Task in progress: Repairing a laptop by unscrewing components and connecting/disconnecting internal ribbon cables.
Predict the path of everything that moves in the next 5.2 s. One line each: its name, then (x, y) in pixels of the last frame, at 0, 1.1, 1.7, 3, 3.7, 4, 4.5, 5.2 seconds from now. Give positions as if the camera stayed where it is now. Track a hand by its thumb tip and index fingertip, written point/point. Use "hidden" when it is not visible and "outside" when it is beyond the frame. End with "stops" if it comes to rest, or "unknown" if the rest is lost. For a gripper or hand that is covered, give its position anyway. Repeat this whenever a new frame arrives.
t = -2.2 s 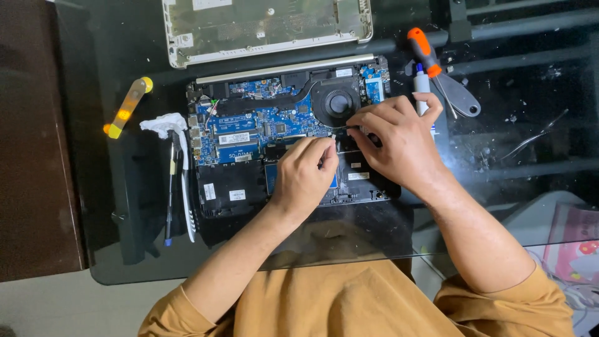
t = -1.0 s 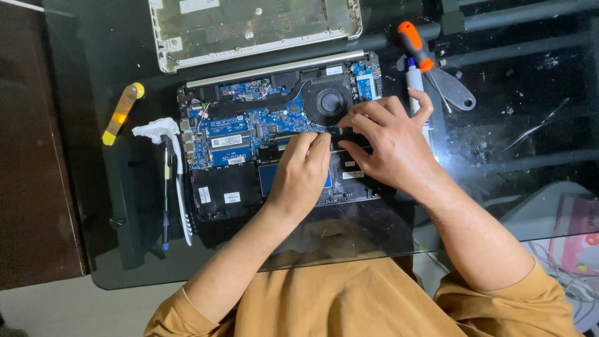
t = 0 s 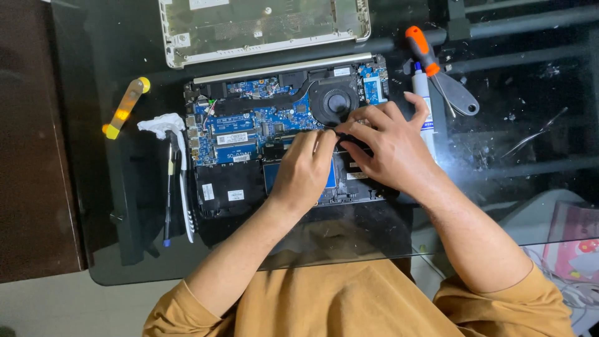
left hand: (334, 141)/(334, 139) (334, 144)/(335, 136) (335, 144)/(336, 134) (351, 124)/(358, 118) (371, 115)/(373, 101) (367, 119)/(367, 103) (370, 121)/(376, 114) (365, 132)/(373, 123)
right hand: (346, 141)/(346, 131) (347, 145)/(347, 132) (347, 145)/(347, 136) (382, 116)/(382, 109) (380, 119)/(384, 105) (383, 118)/(386, 112) (388, 113)/(388, 108) (375, 108)/(380, 107)

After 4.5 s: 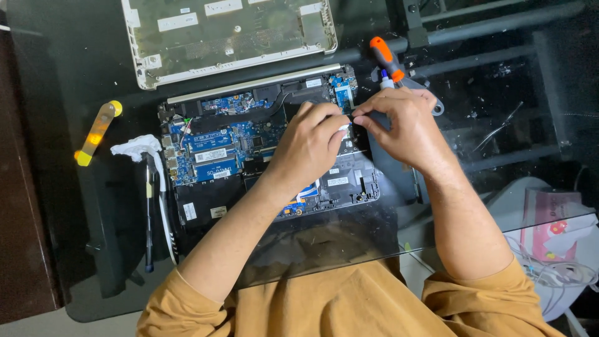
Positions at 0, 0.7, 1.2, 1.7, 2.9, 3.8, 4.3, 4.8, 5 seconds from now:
left hand: (343, 129)/(349, 121) (340, 139)/(347, 130) (338, 138)/(348, 130) (336, 122)/(349, 112) (340, 125)/(342, 120) (339, 122)/(338, 116) (338, 126)/(335, 115) (338, 126)/(334, 115) (338, 117)/(335, 110)
right hand: (360, 119)/(360, 114) (348, 115)/(352, 114) (349, 115)/(346, 111) (354, 125)/(355, 116) (355, 123)/(356, 119) (350, 121)/(351, 119) (347, 122)/(345, 120) (346, 118)/(349, 116) (346, 122)/(354, 115)

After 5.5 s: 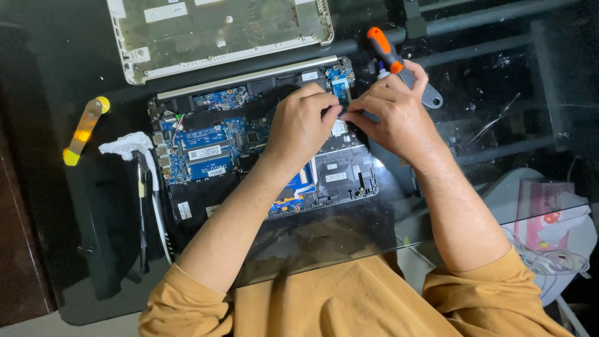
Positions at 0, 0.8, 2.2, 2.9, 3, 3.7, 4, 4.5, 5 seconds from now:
left hand: (339, 105)/(336, 107) (333, 114)/(338, 106) (335, 124)/(341, 121) (342, 127)/(333, 105) (343, 128)/(333, 105) (347, 130)/(334, 105) stops
right hand: (345, 116)/(353, 107) (341, 112)/(342, 106) (350, 128)/(356, 121) (352, 129)/(347, 125) stops

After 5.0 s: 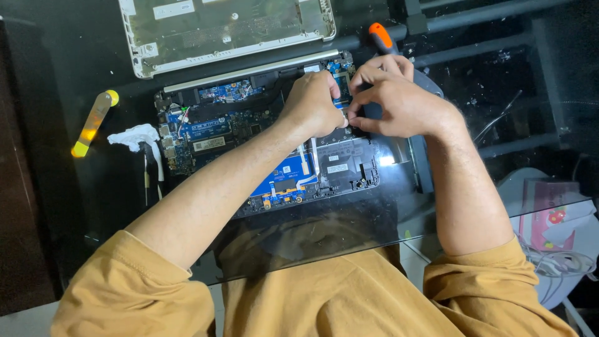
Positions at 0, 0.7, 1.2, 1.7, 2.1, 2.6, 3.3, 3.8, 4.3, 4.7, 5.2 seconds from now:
left hand: (348, 126)/(336, 99) (346, 127)/(337, 98) (347, 127)/(338, 98) (338, 123)/(343, 125) (334, 125)/(343, 126) (331, 124)/(336, 131) (335, 127)/(337, 131) (337, 130)/(338, 129) (338, 124)/(343, 125) stops

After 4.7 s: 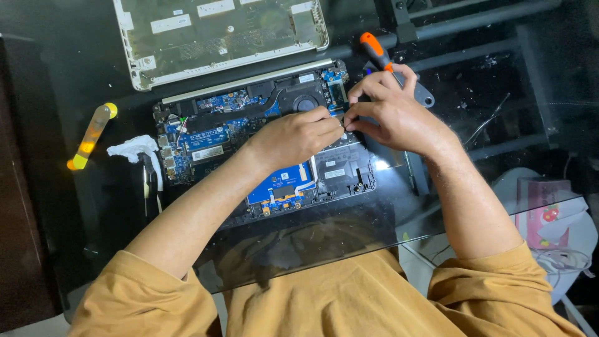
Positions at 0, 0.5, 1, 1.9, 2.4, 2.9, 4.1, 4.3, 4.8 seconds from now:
black ribbon cable with blue tab and white label: (342, 122) (342, 121) (338, 124) (323, 129) (324, 131) (319, 130) stops
left hand: (333, 131)/(336, 131) (332, 130)/(336, 131) (317, 137)/(321, 143) (318, 140)/(320, 126) (320, 137)/(317, 130) (310, 134)/(313, 132) stops
right hand: (352, 127)/(354, 124) (351, 129)/(353, 124) (358, 119)/(353, 110) (333, 133)/(334, 129) (331, 135)/(328, 128) (327, 130)/(327, 130) (324, 135)/(330, 135) stops

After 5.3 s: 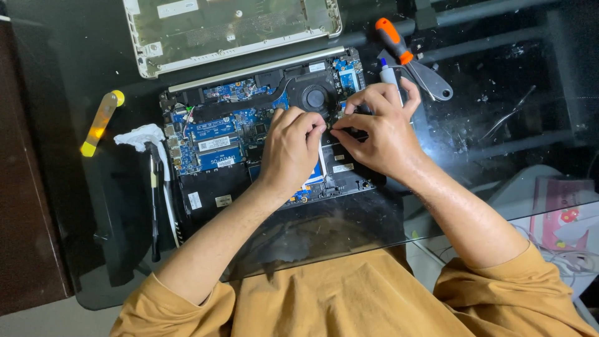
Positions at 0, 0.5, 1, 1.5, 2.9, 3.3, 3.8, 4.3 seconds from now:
left hand: (321, 126)/(321, 126) (322, 128)/(321, 129) (321, 126)/(321, 129) (321, 128)/(322, 129) (316, 129)/(324, 127) (307, 132)/(315, 120) (155, 156)/(153, 136) (164, 195)/(152, 187)
right hand: (339, 129)/(342, 129) (337, 129)/(339, 128) (337, 129)/(339, 129) (333, 130)/(337, 130) (330, 129)/(336, 131) (344, 121)/(346, 119) (326, 127)/(325, 130) (317, 127)/(318, 126)

